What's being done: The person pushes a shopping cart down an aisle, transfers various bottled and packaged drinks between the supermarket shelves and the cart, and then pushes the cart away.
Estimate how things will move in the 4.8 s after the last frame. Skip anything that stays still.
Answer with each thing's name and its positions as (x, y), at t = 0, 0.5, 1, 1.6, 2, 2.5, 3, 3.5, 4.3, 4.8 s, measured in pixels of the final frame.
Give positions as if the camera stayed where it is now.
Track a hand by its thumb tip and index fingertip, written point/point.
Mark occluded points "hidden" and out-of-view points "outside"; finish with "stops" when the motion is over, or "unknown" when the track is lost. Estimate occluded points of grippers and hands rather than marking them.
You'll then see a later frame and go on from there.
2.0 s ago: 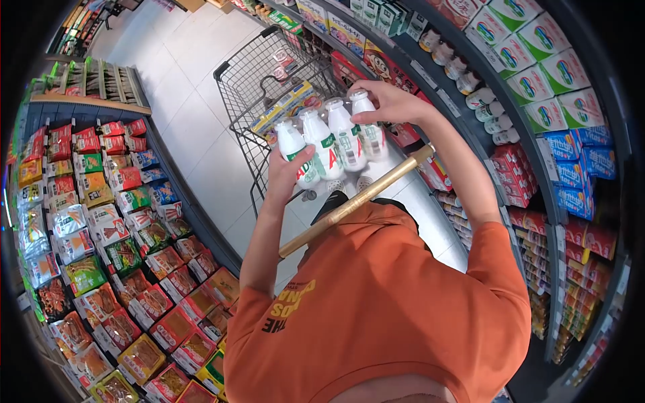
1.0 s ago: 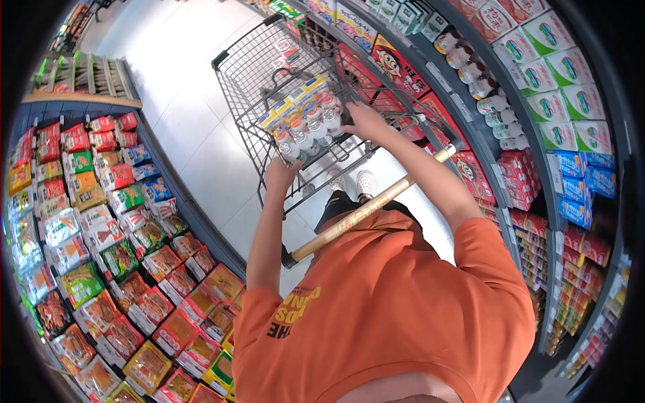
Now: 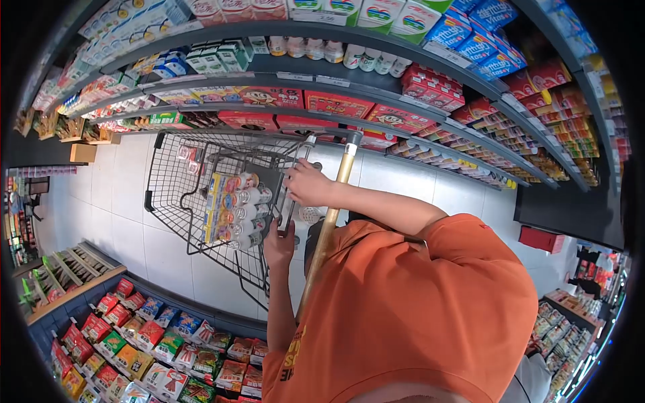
red multipack of drink cartons: (433, 85) (433, 85) (434, 91) (430, 104) (361, 170) (317, 220) (287, 203) (289, 206) (297, 221) (304, 219)
wire shopping cart with gold handle: (228, 201) (228, 201) (232, 203) (252, 203) (258, 201) stops
left hand: (293, 223)/(279, 220) (332, 198)/(307, 181) (368, 208)/(349, 195) (389, 209)/(368, 190) (368, 181)/(336, 157) (314, 247)/(297, 240) (290, 231)/(275, 227) (293, 235)/(277, 231) (300, 245)/(273, 250) (307, 245)/(272, 249)
right hand: (290, 197)/(289, 185) (425, 107)/(425, 99) (435, 99)/(437, 81) (443, 115)/(443, 100) (386, 165)/(366, 142) (336, 194)/(318, 182) (297, 180)/(284, 174) (302, 177)/(286, 171) (316, 194)/(306, 185) (317, 190)/(306, 185)

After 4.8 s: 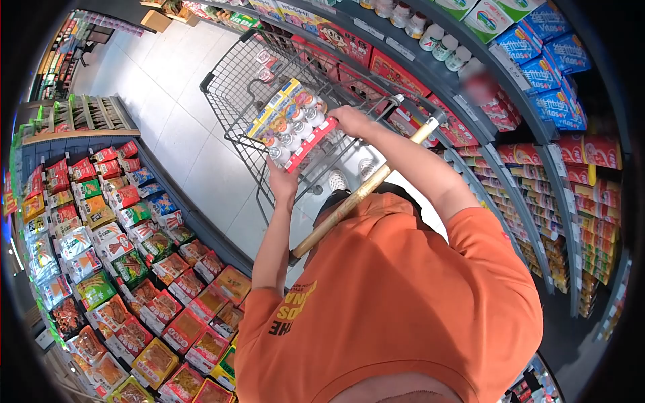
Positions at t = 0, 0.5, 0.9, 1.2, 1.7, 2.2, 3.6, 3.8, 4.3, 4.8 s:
red multipack of drink cartons: (310, 145) (315, 138) (314, 139) (320, 135) (321, 132) (324, 132) (304, 134) (300, 133) (292, 129) (278, 126)
wire shopping cart with gold handle: (284, 119) (284, 119) (284, 119) (284, 119) (289, 116) (291, 114) (276, 115) (273, 114) (267, 108) (257, 108)
left hand: (299, 168)/(268, 156) (303, 166)/(266, 151) (300, 169)/(270, 150) (302, 161)/(280, 141) (345, 152)/(334, 141) (345, 153)/(338, 133) (338, 146)/(330, 128) (335, 144)/(326, 126) (326, 141)/(319, 122) (309, 136)/(304, 119)
right hand: (337, 126)/(329, 118) (348, 121)/(340, 106) (344, 120)/(342, 108) (349, 119)/(350, 104) (381, 144)/(391, 148) (386, 147)/(393, 146) (356, 144)/(372, 148) (352, 143)/(368, 147) (344, 137)/(359, 142) (328, 130)/(340, 134)

